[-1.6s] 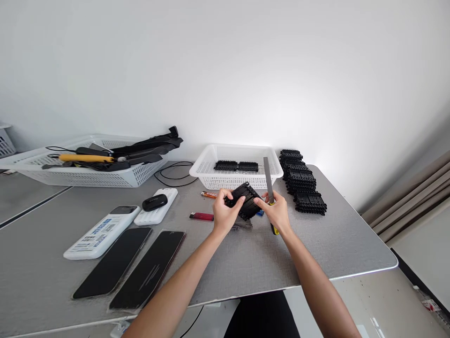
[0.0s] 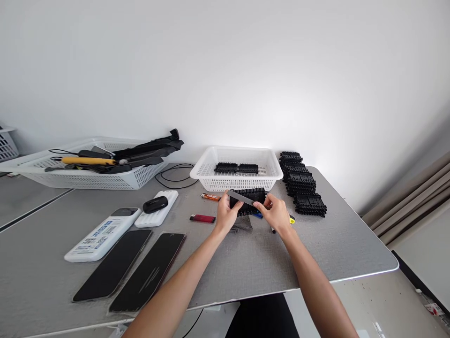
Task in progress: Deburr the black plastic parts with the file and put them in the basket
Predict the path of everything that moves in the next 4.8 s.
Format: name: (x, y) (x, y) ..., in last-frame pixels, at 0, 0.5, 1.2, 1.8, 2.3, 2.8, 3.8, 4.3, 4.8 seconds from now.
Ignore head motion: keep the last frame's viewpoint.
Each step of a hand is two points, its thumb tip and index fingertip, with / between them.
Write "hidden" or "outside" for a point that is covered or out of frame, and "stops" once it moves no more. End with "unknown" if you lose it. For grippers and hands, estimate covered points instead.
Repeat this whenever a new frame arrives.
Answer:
metal file with black and yellow handle: (258, 206) (262, 203) (261, 203) (264, 202) (269, 197) (277, 193) (275, 196) (277, 196) (279, 198)
left hand: (243, 199)/(237, 193) (242, 198)/(236, 191) (243, 199)/(237, 192) (240, 197)/(234, 190) (239, 197)/(232, 190) (239, 197)/(233, 190) (247, 199)/(240, 191) (235, 193)/(235, 192) (240, 195)/(237, 195)
right hand: (256, 202)/(268, 210) (260, 200)/(272, 208) (259, 200)/(271, 208) (262, 199)/(274, 208) (267, 195)/(278, 206) (276, 191)/(279, 199) (261, 199)/(265, 202) (266, 194)/(269, 197) (266, 195)/(269, 199)

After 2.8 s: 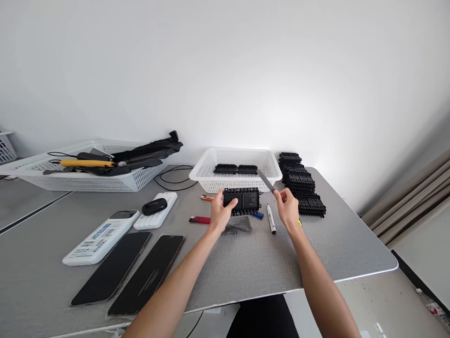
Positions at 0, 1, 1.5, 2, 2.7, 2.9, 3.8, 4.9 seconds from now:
black plastic part: (242, 200) (249, 208) (249, 205) (250, 198) (244, 207) (242, 206) stops
metal file with black and yellow handle: (276, 193) (275, 197) (277, 197) (279, 199) (269, 200) (252, 210) (255, 207) (252, 209)
left hand: (238, 198)/(232, 191) (247, 200)/(240, 192) (235, 194)/(235, 193) (240, 196)/(236, 196) (244, 199)/(240, 196) (243, 199)/(239, 197) (240, 197)/(235, 196) (240, 198)/(236, 197)
right hand: (276, 192)/(279, 200) (261, 200)/(265, 203) (266, 195)/(269, 198) (265, 196)/(269, 200) (267, 193)/(265, 204) (249, 207)/(251, 219) (253, 203)/(255, 216) (250, 207)/(252, 220)

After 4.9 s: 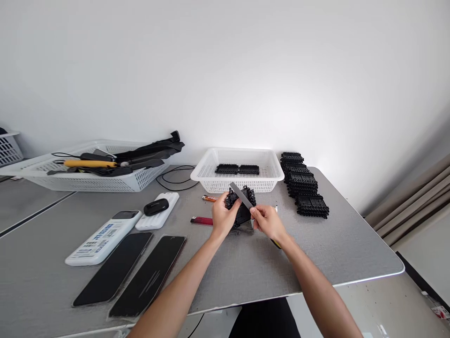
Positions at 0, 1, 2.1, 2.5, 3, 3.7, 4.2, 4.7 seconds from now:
black plastic part: (241, 207) (245, 203) (256, 193) (256, 194) (251, 196) (245, 188) (249, 190) (247, 191)
metal file with black and yellow handle: (253, 210) (271, 207) (285, 198) (285, 198) (280, 199) (265, 204) (265, 208) (264, 208)
left hand: (241, 198)/(237, 198) (242, 203)/(235, 196) (238, 196)/(236, 198) (248, 199)/(245, 193) (244, 198)/(241, 192) (239, 196)/(233, 189) stops
right hand: (251, 208)/(253, 221) (260, 203)/(261, 201) (275, 192)/(280, 191) (273, 193)/(277, 192) (269, 196)/(272, 195) (263, 202)/(265, 212) (258, 205)/(266, 217) (258, 204)/(266, 217)

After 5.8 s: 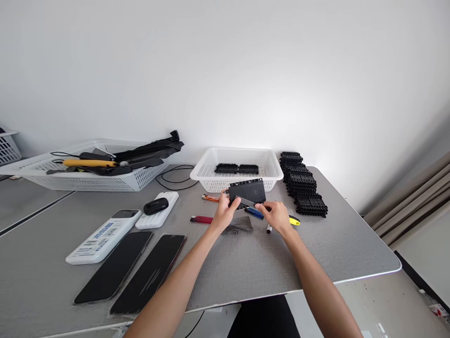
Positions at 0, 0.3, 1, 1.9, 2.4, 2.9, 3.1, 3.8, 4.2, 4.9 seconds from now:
black plastic part: (247, 192) (245, 193) (236, 193) (244, 197) (252, 190) (254, 192) (246, 200) (238, 205) stops
metal file with black and yellow handle: (264, 208) (266, 208) (273, 204) (271, 201) (269, 201) (270, 202) (267, 207) (264, 207) (264, 210) (267, 207)
left hand: (241, 198)/(237, 190) (240, 196)/(233, 189) (229, 193)/(226, 188) (236, 196)/(234, 191) (245, 201)/(240, 194) (254, 209)/(256, 204) (250, 205)/(232, 184) (240, 206)/(223, 200) stops
right hand: (256, 205)/(265, 217) (258, 204)/(268, 216) (265, 200)/(274, 213) (260, 200)/(262, 201) (261, 199)/(261, 207) (259, 202)/(255, 195) (255, 213)/(248, 206) (258, 204)/(264, 213) stops

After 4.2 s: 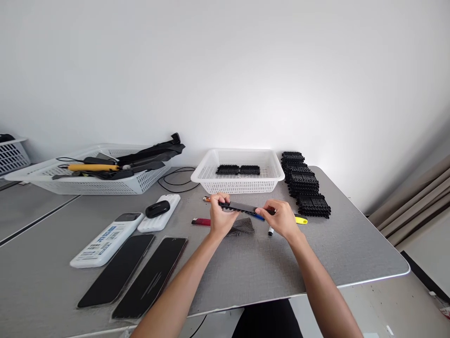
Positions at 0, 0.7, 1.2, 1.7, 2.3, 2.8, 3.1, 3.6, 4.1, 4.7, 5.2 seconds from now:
black plastic part: (238, 207) (237, 206) (238, 207) (238, 207) (243, 211) (245, 214) (248, 211) (253, 195) (243, 198) (243, 202) (243, 203)
metal file with black and yellow handle: (265, 211) (268, 208) (267, 209) (265, 210) (267, 209) (263, 209) (273, 206) (284, 202) (277, 198) (270, 209) (273, 209)
left hand: (238, 207)/(222, 204) (238, 206)/(221, 204) (238, 207)/(221, 204) (238, 207)/(222, 204) (244, 211)/(230, 208) (249, 212)/(238, 212) (241, 211)/(233, 211) (251, 210)/(239, 193) (243, 201)/(233, 196) (237, 205)/(237, 203) (242, 206)/(238, 204)
right hand: (258, 209)/(265, 217) (261, 207)/(268, 215) (259, 207)/(266, 214) (258, 208)/(265, 216) (253, 213)/(260, 212) (250, 213)/(257, 213) (260, 204)/(263, 206) (268, 198)/(273, 191) (274, 192)/(270, 200) (261, 206)/(274, 220) (262, 206)/(274, 219)

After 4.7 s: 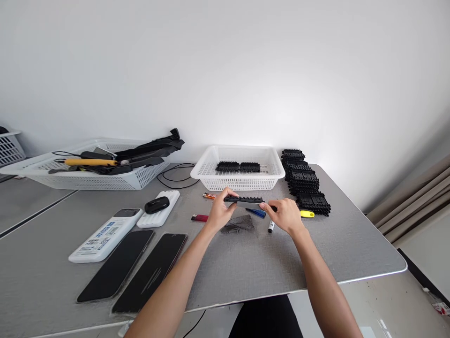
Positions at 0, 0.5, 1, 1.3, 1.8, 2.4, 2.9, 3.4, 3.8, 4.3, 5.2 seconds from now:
black plastic part: (243, 199) (243, 200) (244, 201) (237, 198) (238, 200) (237, 199) (243, 202) (250, 194) (244, 194) (236, 196) (229, 193)
metal file with black and yellow handle: (270, 207) (273, 207) (271, 207) (277, 205) (281, 205) (282, 205) (270, 203) (276, 198) (262, 205) (270, 206) (289, 221)
left hand: (237, 202)/(237, 200) (242, 203)/(238, 201) (243, 203)/(239, 201) (239, 201)/(231, 198) (239, 202)/(232, 199) (239, 202)/(232, 199) (247, 204)/(240, 201) (241, 195)/(234, 190) (240, 192)/(240, 193) (224, 190)/(238, 189) (215, 186)/(227, 186)
right hand: (261, 204)/(274, 217) (262, 203)/(273, 217) (262, 203)/(273, 217) (266, 202)/(278, 215) (269, 202)/(282, 215) (271, 202)/(287, 214) (257, 206)/(261, 208) (262, 200)/(269, 202) (251, 210)/(258, 210) (264, 209)/(266, 200) (289, 217)/(286, 213)

